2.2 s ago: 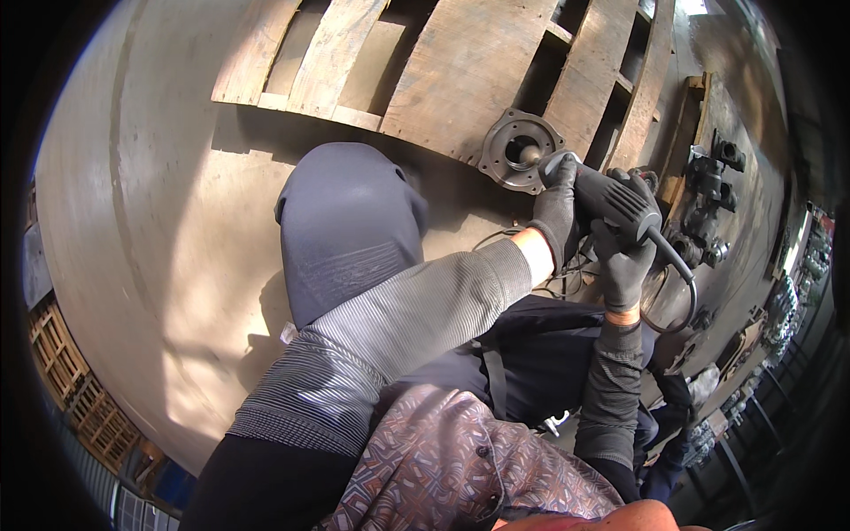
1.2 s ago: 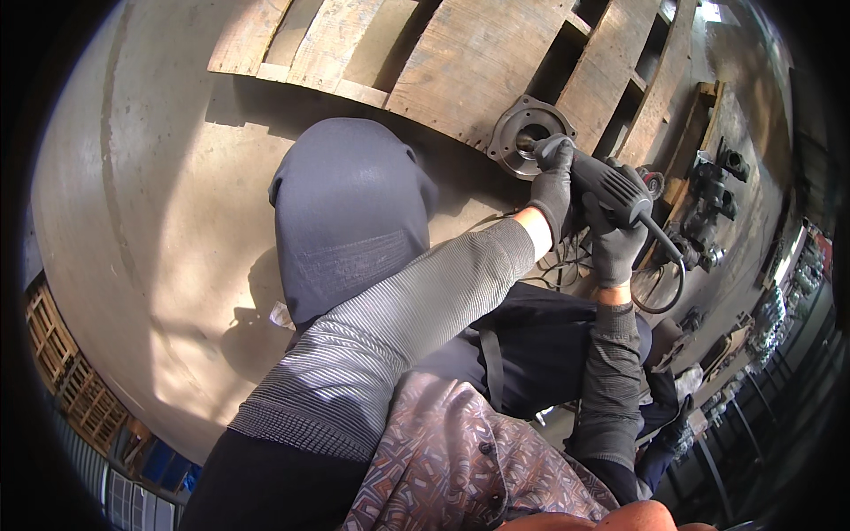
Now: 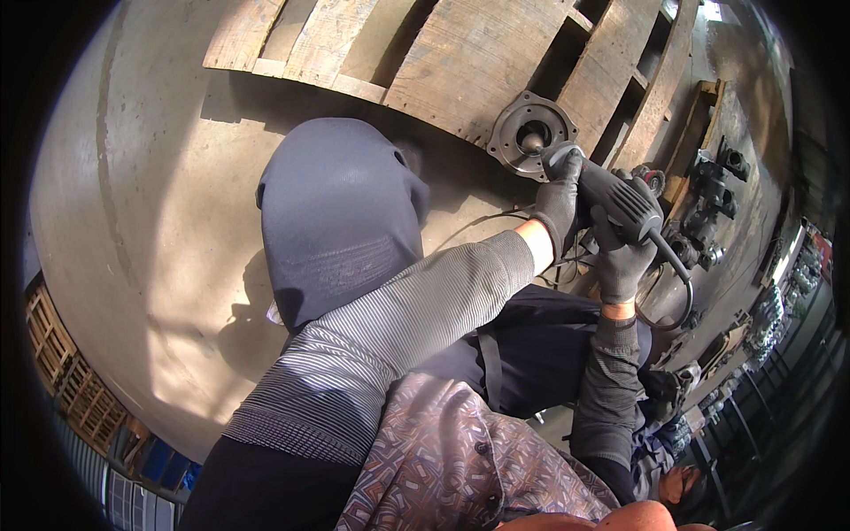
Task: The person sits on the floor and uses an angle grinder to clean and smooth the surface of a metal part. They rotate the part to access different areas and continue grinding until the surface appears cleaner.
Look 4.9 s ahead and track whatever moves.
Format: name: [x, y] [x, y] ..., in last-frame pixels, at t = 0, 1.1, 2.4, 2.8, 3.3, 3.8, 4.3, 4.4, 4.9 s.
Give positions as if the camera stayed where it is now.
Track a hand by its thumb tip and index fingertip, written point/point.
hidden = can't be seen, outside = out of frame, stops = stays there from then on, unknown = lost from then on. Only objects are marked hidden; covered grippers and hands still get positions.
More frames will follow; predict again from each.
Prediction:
black straight die grinder: [608, 194] [675, 230] [524, 356] [478, 334] hidden hidden hidden hidden hidden
angle grinder with red disc: [647, 183] [647, 183] [647, 183] [647, 183] [647, 183] [667, 235] hidden [706, 526] [604, 386]
left hand: [570, 148]/[582, 165] [640, 163]/[664, 187] [670, 372]/[689, 357] [628, 198]/[622, 170] [656, 158]/[642, 142] [614, 197]/[592, 165] [661, 310]/[679, 253] [621, 277]/[649, 219] [537, 261]/[549, 214]
right hand: [593, 207]/[636, 177] [666, 278]/[728, 234] [504, 354]/[514, 358] [459, 329]/[464, 331] [578, 251]/[590, 250] [610, 191]/[623, 187] [735, 294]/[734, 239] [717, 270]/[715, 228] [610, 201]/[592, 198]

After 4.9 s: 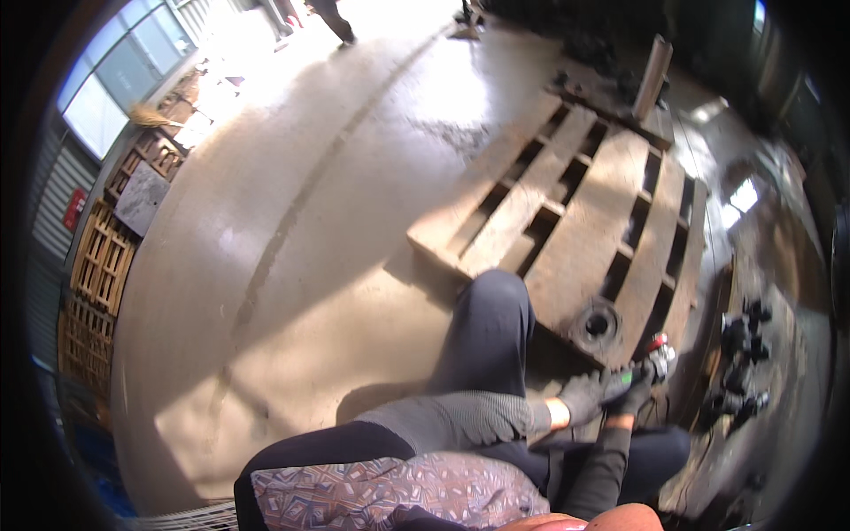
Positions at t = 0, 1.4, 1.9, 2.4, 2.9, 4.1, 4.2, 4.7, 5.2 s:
angle grinder with red disc: [632, 378] [597, 353] [605, 344] [598, 339] [598, 338] [580, 343] [585, 343] [579, 347] [596, 344]
left hand: [596, 407]/[604, 369] [577, 398]/[572, 379] [591, 386]/[581, 365] [592, 380]/[581, 365] [592, 379]/[582, 361] [583, 388]/[572, 370] [582, 392]/[573, 376] [575, 395]/[574, 381] [587, 389]/[579, 371]
right hand: [646, 359]/[635, 361] [587, 344]/[609, 357] [594, 334]/[614, 347] [589, 332]/[611, 339] [584, 332]/[610, 336] [568, 343]/[596, 340] [572, 343]/[599, 341] [564, 346]/[589, 342] [584, 338]/[607, 342]

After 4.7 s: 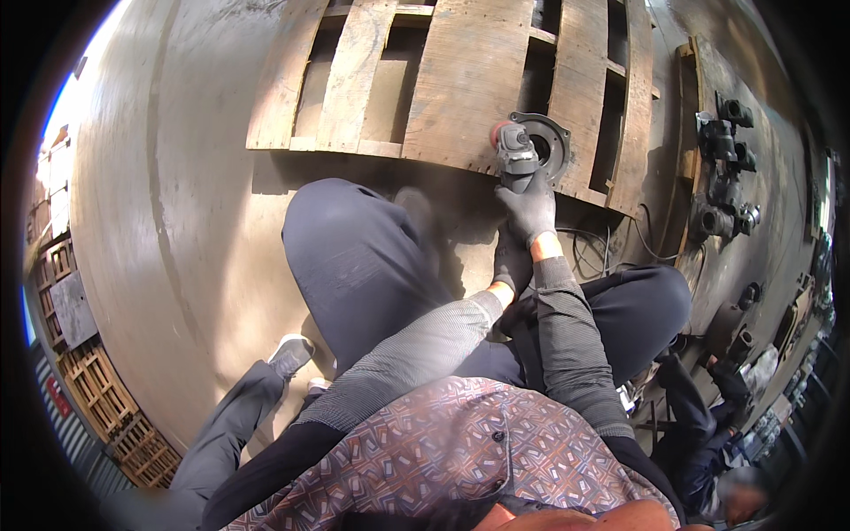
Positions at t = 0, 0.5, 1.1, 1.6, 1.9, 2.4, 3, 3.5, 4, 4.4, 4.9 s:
angle grinder with red disc: [519, 191] [539, 182] [531, 180] [557, 192] [559, 200] [547, 189] [559, 237] [550, 243] [544, 242] [540, 241] [534, 243]
left hand: [536, 236]/[528, 218] [549, 230]/[530, 206] [549, 232]/[533, 211] [554, 234]/[538, 211] [559, 241]/[546, 215] [547, 229]/[529, 205] [533, 278]/[525, 248] [538, 280]/[528, 260] [538, 276]/[525, 259] [534, 277]/[531, 266] [528, 265]/[526, 263]
right hand: [500, 190]/[532, 170] [522, 170]/[555, 164] [518, 172]/[554, 159] [543, 175]/[575, 179] [544, 183]/[577, 182] [532, 168]/[567, 170] [549, 215]/[578, 215] [533, 228]/[562, 224] [526, 233]/[556, 224] [518, 236]/[553, 224] [515, 238]/[546, 226]

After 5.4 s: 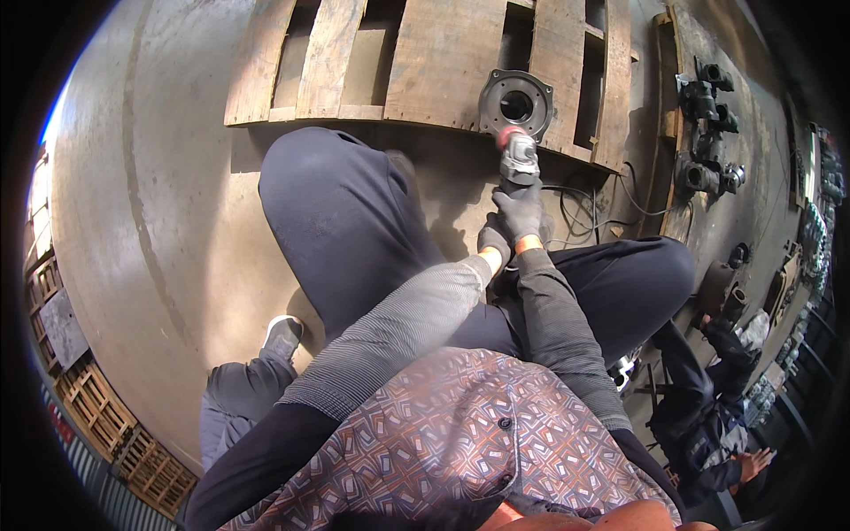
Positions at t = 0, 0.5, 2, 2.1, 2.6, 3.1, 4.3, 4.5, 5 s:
angle grinder with red disc: [515, 200] [517, 197] [563, 176] [562, 181] [563, 173] [540, 183] [513, 168] [513, 172] [512, 148]
left hand: [513, 227]/[505, 224] [516, 228]/[507, 222] [489, 100]/[478, 100] [491, 71]/[492, 82] [490, 99]/[484, 106] [527, 237]/[524, 232] [544, 217]/[520, 189] [546, 223]/[517, 191] [542, 200]/[514, 167]
right hand: [495, 193]/[526, 176] [500, 189]/[531, 176] [560, 151]/[575, 154] [570, 150]/[577, 151] [562, 152]/[577, 154] [524, 164]/[549, 171] [495, 154]/[531, 146] [494, 159]/[529, 144] [493, 136]/[526, 121]

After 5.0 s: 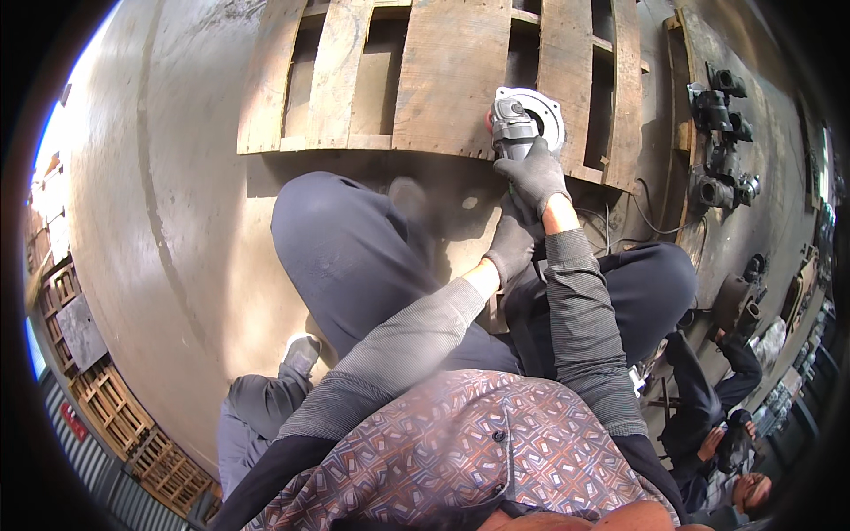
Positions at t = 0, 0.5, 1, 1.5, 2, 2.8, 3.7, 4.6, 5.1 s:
angle grinder with red disc: [521, 175] [523, 169] [538, 148] [573, 174] [573, 180] [538, 227] [550, 165] [543, 163] [542, 162]
left hand: [550, 227]/[523, 193] [557, 213]/[524, 177] [567, 182]/[540, 156] [583, 221]/[558, 186] [584, 229]/[561, 189] [561, 279]/[533, 237] [574, 209]/[542, 176] [575, 201]/[538, 165] [575, 206]/[535, 169]
right hand: [500, 165]/[534, 146] [501, 158]/[537, 138] [518, 132]/[543, 126] [559, 158]/[579, 158] [558, 163]/[581, 164] [520, 218]/[549, 207] [530, 149]/[559, 143] [520, 147]/[551, 140] [522, 147]/[548, 140]

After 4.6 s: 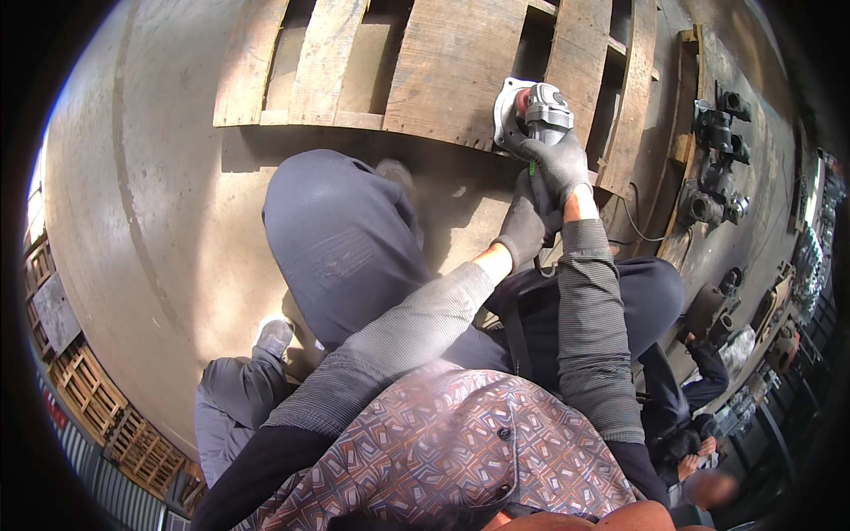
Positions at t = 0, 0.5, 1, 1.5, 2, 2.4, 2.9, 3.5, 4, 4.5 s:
left hand: [574, 207]/[538, 163] [573, 211]/[534, 166] [566, 213]/[530, 175] [568, 211]/[533, 174] [562, 211]/[558, 173] [575, 201]/[543, 171] [555, 213]/[537, 172] [563, 221]/[543, 188] [569, 209]/[542, 169] [565, 210]/[538, 168]
right hand: [522, 143]/[553, 137] [524, 143]/[549, 136] [518, 152]/[549, 140] [518, 152]/[552, 139] [518, 150]/[549, 140] [528, 142]/[557, 137] [519, 133]/[564, 135] [533, 161]/[563, 157] [530, 143]/[562, 139] [525, 143]/[558, 137]

